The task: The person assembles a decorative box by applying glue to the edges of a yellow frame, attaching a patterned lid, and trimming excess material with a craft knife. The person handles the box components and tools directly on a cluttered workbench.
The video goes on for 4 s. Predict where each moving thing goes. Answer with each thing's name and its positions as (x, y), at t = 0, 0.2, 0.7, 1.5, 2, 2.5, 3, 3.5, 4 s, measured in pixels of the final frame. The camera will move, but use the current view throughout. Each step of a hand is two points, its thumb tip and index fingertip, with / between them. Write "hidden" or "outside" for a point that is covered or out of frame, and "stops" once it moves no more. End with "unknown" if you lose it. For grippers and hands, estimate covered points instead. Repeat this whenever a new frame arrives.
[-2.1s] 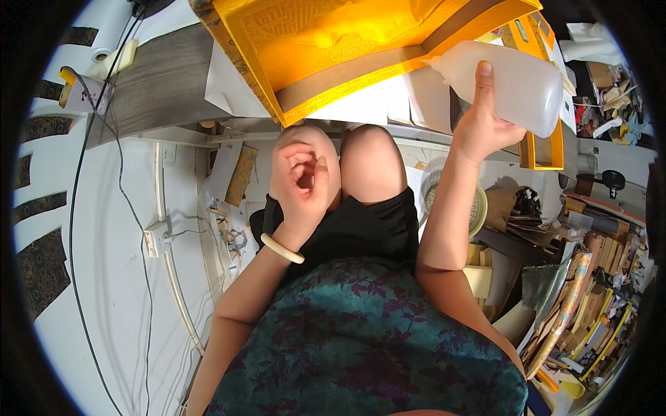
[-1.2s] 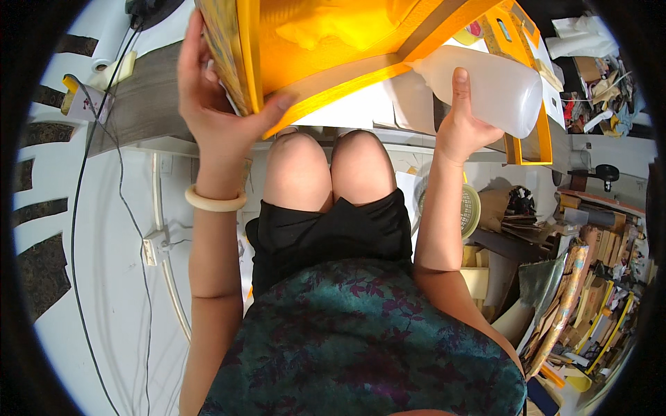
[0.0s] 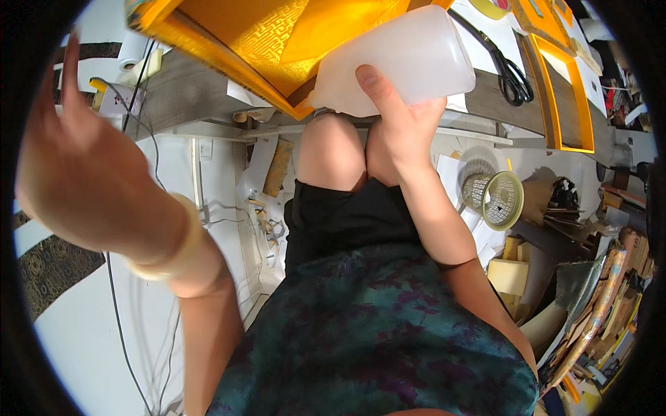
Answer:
translucent glue bottle: (393, 64) (392, 67) (392, 66) (405, 61) (396, 63) (420, 60) (439, 58) (454, 56) (472, 56)
right hand: (359, 72)/(381, 45) (359, 71)/(387, 38) (366, 72)/(398, 38) (384, 58)/(408, 31) (374, 57)/(395, 42) (401, 52)/(423, 34) (422, 48)/(442, 32) (441, 43)/(459, 33) (462, 41)/(478, 35)

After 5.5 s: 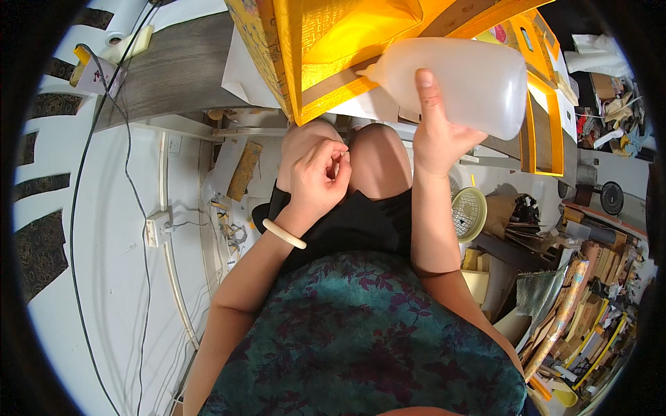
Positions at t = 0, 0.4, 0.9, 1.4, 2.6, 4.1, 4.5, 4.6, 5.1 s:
yellow-lined patterned box: (343, 44) (343, 44) (343, 44) outside (317, 33) (350, 31) stops
translucent glue bottle: (453, 83) (450, 50) (496, 95) outside outside stops
yellow rectangular frame: (542, 127) (542, 127) (542, 127) (542, 127) (535, 121) outside outside outside (373, 1)
right hand: (415, 69)/(458, 58) (395, 60)/(436, 33) (515, 95)/(490, 69) outside (550, 168)/(557, 175) (604, 133)/(590, 83) (599, 141)/(583, 95) (592, 148)/(577, 99) (517, 117)/(527, 79)

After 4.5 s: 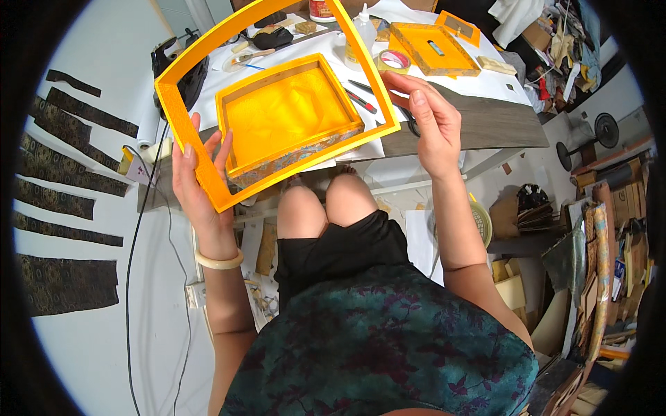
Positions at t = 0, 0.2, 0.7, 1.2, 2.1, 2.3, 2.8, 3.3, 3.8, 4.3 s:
left hand: (188, 145)/(188, 119) (187, 147)/(185, 119) (189, 139)/(191, 119) (189, 144)/(190, 121) (205, 116)/(208, 111) (209, 116)/(214, 112) (213, 118)/(225, 111) (202, 104)/(205, 104) (216, 96)/(222, 89) (218, 92)/(220, 86)
right hand: (415, 90)/(389, 75) (409, 99)/(386, 82) (376, 121)/(372, 95) (368, 138)/(370, 104) (356, 99)/(356, 82) (352, 99)/(353, 83) (349, 102)/(351, 85) (354, 60)/(347, 57) (329, 61)/(327, 54) (331, 60)/(331, 52)

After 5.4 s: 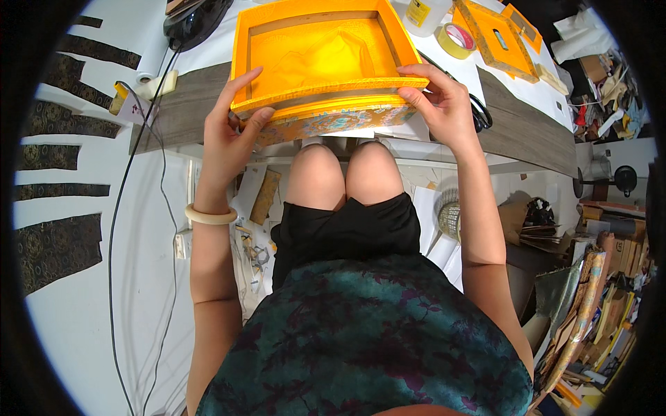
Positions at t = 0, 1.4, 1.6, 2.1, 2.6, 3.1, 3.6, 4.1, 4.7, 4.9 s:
yellow-lined patterned box: (326, 75) (326, 75) (326, 75) (326, 75) (326, 75) (326, 75) (326, 75) (326, 75) (289, 70) (287, 73)
yellow rectangular frame: (327, 57) (326, 59) (328, 67) (328, 68) (328, 65) (325, 64) (325, 69) (321, 65) (262, 75) (257, 82)
left hand: (271, 110)/(262, 71) (240, 17)/(243, 14) (245, 24)/(241, 18) (250, 29)/(255, 42) (257, 44)/(260, 53) (256, 53)/(247, 49) (251, 30)/(249, 32) (254, 30)/(247, 34) (235, 25)/(259, 2) (258, 22)/(280, 0)
right hand: (398, 90)/(400, 68) outside/(381, 3) (379, 7)/(383, 7) (373, 14)/(383, 12) (379, 32)/(391, 19) (390, 53)/(395, 27) (372, 17)/(376, 12) (366, 15)/(375, 10) (454, 22)/(452, 35) (542, 71)/(540, 70)

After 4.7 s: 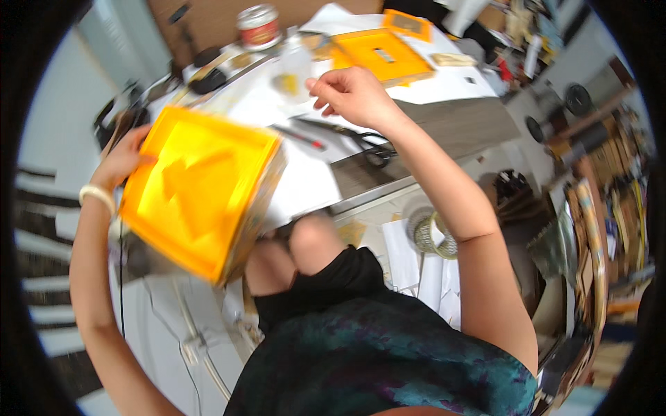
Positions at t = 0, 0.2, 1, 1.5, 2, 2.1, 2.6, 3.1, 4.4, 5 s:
yellow-lined patterned box: (203, 192) (206, 193) (220, 194) (221, 196) (228, 208) stops
yellow rectangular frame: (196, 191) (195, 198) (194, 217) (207, 208) (209, 181) (209, 181) (209, 181) hidden hidden hidden
patterned lid with yellow border: (407, 25) (407, 25) (407, 21) (424, 6) (367, 78) (311, 135) (204, 150) (206, 162) (197, 178) (191, 179)
left hand: (154, 162)/(166, 132) (173, 150)/(183, 121) (193, 152)/(189, 126) (192, 136)/(187, 113) (269, 148)/(254, 120) (243, 179)/(224, 155) (148, 186)/(145, 176) (175, 184)/(169, 178) (191, 222)/(161, 192) (219, 230)/(215, 202)
right hand: (314, 82)/(324, 91) (437, 63)/(436, 63) (403, 33)/(405, 27) outside (463, 102)/(451, 95) (415, 147)/(397, 136) (258, 123)/(254, 126) (244, 146)/(251, 152) (245, 213)/(243, 189) (239, 215)/(234, 203)

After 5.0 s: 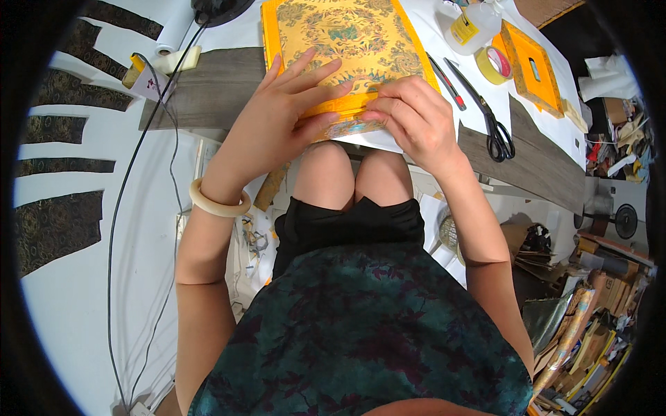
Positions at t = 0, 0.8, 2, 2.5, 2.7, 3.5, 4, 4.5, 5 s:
yellow-lined patterned box: (347, 104) (347, 104) (351, 101) (353, 90) (353, 87) (335, 69) (339, 71) (337, 76) (337, 76)
patterned lid with yellow border: (343, 47) (348, 45) (348, 52) (346, 42) (349, 52) (337, 66) (338, 70) (335, 73) (337, 78)
left hand: (334, 120)/(351, 87) (335, 115)/(343, 90) (287, 72)/(280, 47) (325, 82)/(307, 65) (321, 91)/(300, 72) (267, 22)/(260, 30) (269, 35)/(265, 38) (267, 47)/(252, 51) (297, 155)/(276, 140)
right hand: (370, 118)/(378, 103) (424, 82)/(432, 53) (419, 79)/(412, 69) (423, 74)/(410, 65) (423, 83)/(410, 70) (370, 0)/(379, 9) (370, 12)/(377, 19) (382, 37)/(397, 30) (416, 120)/(413, 103)

